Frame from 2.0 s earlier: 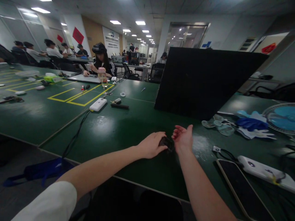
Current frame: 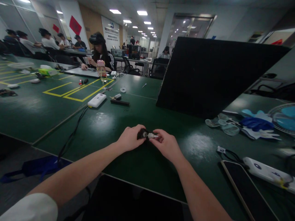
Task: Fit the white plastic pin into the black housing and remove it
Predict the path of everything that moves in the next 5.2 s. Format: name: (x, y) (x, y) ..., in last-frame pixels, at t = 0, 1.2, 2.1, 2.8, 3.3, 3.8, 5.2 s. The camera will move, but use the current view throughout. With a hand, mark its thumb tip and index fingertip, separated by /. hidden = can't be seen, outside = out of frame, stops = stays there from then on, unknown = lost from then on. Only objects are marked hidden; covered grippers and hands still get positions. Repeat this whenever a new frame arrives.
black plastic housing: (142, 134) (140, 133) (94, 110) (157, 130) (146, 117) (144, 129) (142, 132)
white plastic pin: (153, 136) (147, 134) (158, 144) (158, 144) (158, 144) (158, 144) (165, 132)
small white round disc: (145, 134) (143, 134) hidden hidden (148, 139) (154, 131) (142, 131)
left hand: (145, 138)/(146, 129) (144, 138)/(142, 129) (96, 112)/(91, 106) (160, 135)/(159, 125) (147, 121)/(145, 111) (142, 134)/(144, 124) (141, 135)/(141, 126)
right hand: (152, 140)/(152, 133) (195, 130)/(178, 126) (191, 125)/(174, 127) (197, 126)/(180, 128) (154, 134)/(155, 129) (155, 133)/(154, 130) (164, 136)/(164, 131)

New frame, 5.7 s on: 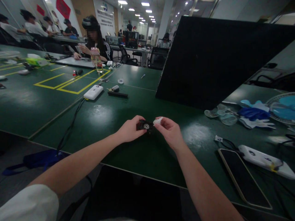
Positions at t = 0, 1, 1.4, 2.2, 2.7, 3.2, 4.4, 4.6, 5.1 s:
black plastic housing: (145, 126) (143, 127) (142, 126) (143, 126) (99, 112) (95, 102) (138, 106) (132, 107) (144, 124)
white plastic pin: (158, 122) (151, 128) (150, 127) (150, 126) (105, 115) (108, 112) stops
small white round disc: (147, 126) (145, 127) (145, 126) (145, 127) (145, 131) (145, 135) (145, 135) (145, 135) (148, 126)
left hand: (145, 130)/(145, 121) (144, 132)/(144, 122) (145, 131)/(145, 121) (145, 132)/(143, 122) (100, 117)/(102, 108) (96, 102)/(91, 98) (138, 107)/(135, 104) (132, 108)/(129, 104) (145, 129)/(146, 119)
right hand: (156, 124)/(155, 119) (150, 130)/(151, 122) (159, 123)/(158, 119) (199, 119)/(180, 116) (199, 118)/(178, 115) (198, 116)/(178, 114) (158, 123)/(159, 123) (144, 134)/(146, 131) (152, 127)/(150, 125)

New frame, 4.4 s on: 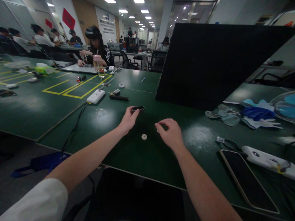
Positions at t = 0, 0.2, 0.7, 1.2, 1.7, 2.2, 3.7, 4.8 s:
black plastic housing: (137, 109) (132, 109) (143, 126) (146, 128) (143, 124) (142, 126) (143, 130) (140, 127)
white plastic pin: (110, 115) (110, 115) (110, 115) (110, 115) (166, 127) (155, 128) (149, 131) (145, 129)
small white round disc: (144, 137) (144, 137) (148, 128) (146, 127) (144, 124) (143, 126) (147, 131) hidden
left hand: (137, 110)/(135, 107) (132, 111)/(129, 107) (144, 130)/(145, 121) (145, 131)/(146, 121) (143, 127)/(142, 118) (143, 129)/(142, 120) (147, 135)/(146, 127) (142, 132)/(140, 124)
right hand: (157, 124)/(158, 124) (143, 135)/(145, 133) (151, 128)/(149, 126) (166, 119)/(171, 116) (163, 131)/(164, 122) (158, 130)/(156, 122) (152, 129)/(152, 131) (200, 119)/(180, 117)

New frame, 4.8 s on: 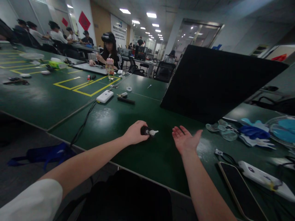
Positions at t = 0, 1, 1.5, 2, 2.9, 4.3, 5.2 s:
black plastic housing: (146, 131) (116, 111) (163, 134) (146, 109) (147, 133) (149, 131) (125, 121)
white plastic pin: (153, 133) (162, 142) (162, 142) (162, 142) (162, 142) (158, 131) (133, 123)
small white round disc: hidden (109, 127) (109, 127) (109, 127) (150, 134) (151, 132) (127, 121)
left hand: (148, 136)/(146, 128) (117, 111)/(113, 106) (165, 139)/(164, 130) (145, 111)/(143, 106) (149, 138)/(152, 130) (152, 136)/(151, 128) (128, 125)/(129, 117)
right hand: (202, 131)/(183, 126) (191, 125)/(172, 126) (196, 127)/(177, 128) (154, 141)/(154, 136) (154, 133)/(151, 131) (158, 133)/(157, 128) (187, 125)/(174, 126)

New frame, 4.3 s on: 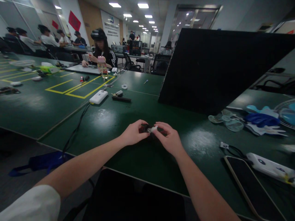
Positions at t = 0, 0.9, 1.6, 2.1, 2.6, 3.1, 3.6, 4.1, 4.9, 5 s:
black plastic housing: (146, 129) (120, 121) (108, 109) (146, 121) (160, 124) (147, 119) (148, 121) (150, 128) stops
white plastic pin: (154, 129) (129, 122) (112, 118) stops
small white round disc: (149, 130) (123, 121) (111, 127) (111, 127) (111, 127) (111, 127) (158, 128) (154, 129) (152, 129) (151, 126)
left hand: (149, 135)/(148, 125) (123, 125)/(124, 116) (109, 110)/(105, 105) (148, 124)/(145, 117) (161, 125)/(158, 119) (148, 121)/(146, 114) (147, 125)/(147, 118) (152, 133)/(151, 124) (152, 131)/(151, 123) (151, 130)/(149, 122)
right hand: (154, 131)/(153, 126) (186, 119)/(173, 122) (186, 118)/(172, 122) (187, 118)/(172, 123) (180, 122)/(170, 121) (149, 142)/(149, 135) (160, 128)/(157, 127) (156, 126)/(156, 125) (158, 127)/(156, 124) (159, 130)/(161, 123)

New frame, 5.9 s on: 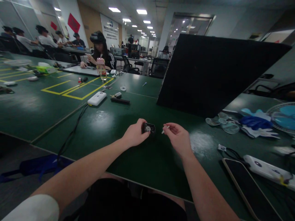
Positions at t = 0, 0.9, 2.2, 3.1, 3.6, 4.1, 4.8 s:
black plastic housing: (148, 128) (149, 130) (148, 131) (114, 120) (96, 114) (116, 119) (145, 126)
white plastic pin: (165, 130) (159, 130) (155, 132) (119, 123) (122, 125) (122, 125) hidden
left hand: (149, 132)/(147, 124) (152, 134)/(150, 127) (151, 136)/(149, 127) (116, 126)/(117, 116) (98, 118)/(99, 110) unknown
right hand: (164, 128)/(165, 124) (159, 131)/(156, 127) (157, 132)/(155, 131) (168, 124)/(164, 130) (166, 126)/(162, 133) stops

